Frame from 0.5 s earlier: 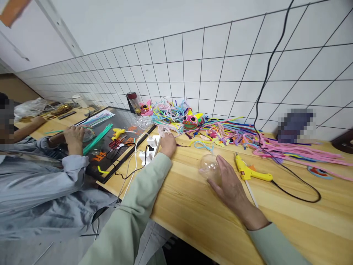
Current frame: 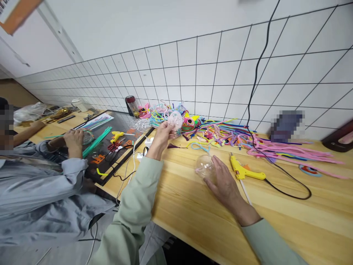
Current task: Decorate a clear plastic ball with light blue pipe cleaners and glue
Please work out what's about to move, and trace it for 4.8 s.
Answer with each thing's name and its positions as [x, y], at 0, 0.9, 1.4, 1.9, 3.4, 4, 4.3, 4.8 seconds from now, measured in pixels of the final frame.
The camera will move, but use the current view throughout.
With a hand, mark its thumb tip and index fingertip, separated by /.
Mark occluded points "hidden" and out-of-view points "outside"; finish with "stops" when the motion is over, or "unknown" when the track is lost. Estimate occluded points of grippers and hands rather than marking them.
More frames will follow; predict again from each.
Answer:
clear plastic ball: [205, 167] [205, 167] [214, 173] [210, 159] [207, 163] stops
pale pink round spool: [175, 120] [169, 129] [165, 133] stops

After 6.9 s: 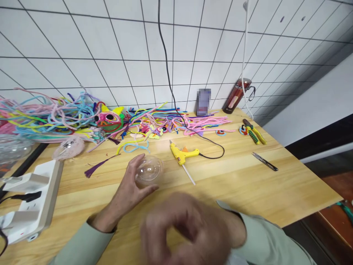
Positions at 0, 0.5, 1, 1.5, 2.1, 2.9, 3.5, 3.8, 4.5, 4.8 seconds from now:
clear plastic ball: [148, 172] [144, 169] [147, 167] [152, 159] [149, 162] [148, 162] [144, 158] [147, 159] stops
yellow hot glue gun: [180, 155] [180, 155] [180, 155] [180, 155] [180, 155] [182, 152] [187, 141] [185, 145] [179, 159] [178, 159]
left hand: [155, 182]/[144, 156] [155, 176]/[137, 153] [158, 178]/[142, 152] [162, 171]/[147, 146] [158, 170]/[142, 146] [158, 174]/[143, 149] [154, 166]/[136, 147] [156, 170]/[139, 147] [159, 172]/[140, 148] [160, 173]/[143, 149]
right hand: outside/[179, 261] [158, 173]/[153, 163] [154, 174]/[153, 160] [154, 172]/[159, 151] [159, 169]/[162, 147] [190, 155]/[181, 147] [175, 151]/[175, 148] [174, 156]/[174, 152] [171, 170]/[174, 170] [170, 171]/[173, 171]

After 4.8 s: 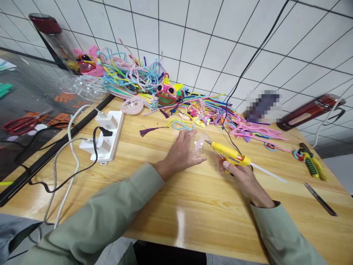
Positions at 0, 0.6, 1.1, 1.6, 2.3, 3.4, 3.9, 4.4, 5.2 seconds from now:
yellow hot glue gun: [229, 154] [228, 155] [228, 154] [230, 152] [226, 156] [225, 153] [226, 149] stops

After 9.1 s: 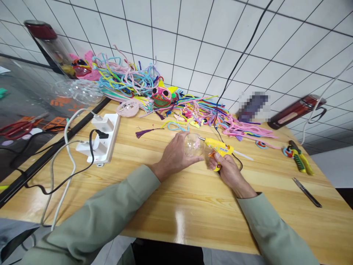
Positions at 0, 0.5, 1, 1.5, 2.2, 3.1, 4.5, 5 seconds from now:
left hand: [201, 159]/[190, 133] [199, 158]/[193, 131] [198, 158]/[192, 132] [199, 157]/[192, 131] [198, 157]/[192, 131] [196, 157]/[192, 132] [197, 157]/[190, 133] [190, 145]/[193, 131]
right hand: [214, 153]/[210, 158] [217, 153]/[211, 156] [215, 154]/[209, 159] [211, 159]/[213, 169] [214, 158]/[213, 167] stops

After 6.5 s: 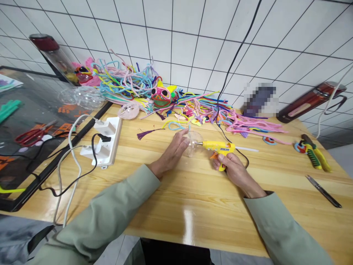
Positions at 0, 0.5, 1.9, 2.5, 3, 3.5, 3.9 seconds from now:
clear plastic ball: [192, 144] [193, 144] hidden hidden [187, 145] stops
right hand: [217, 155]/[217, 165] [218, 154]/[217, 165] [221, 155]/[211, 159] [225, 152]/[214, 160] [223, 153]/[216, 162] stops

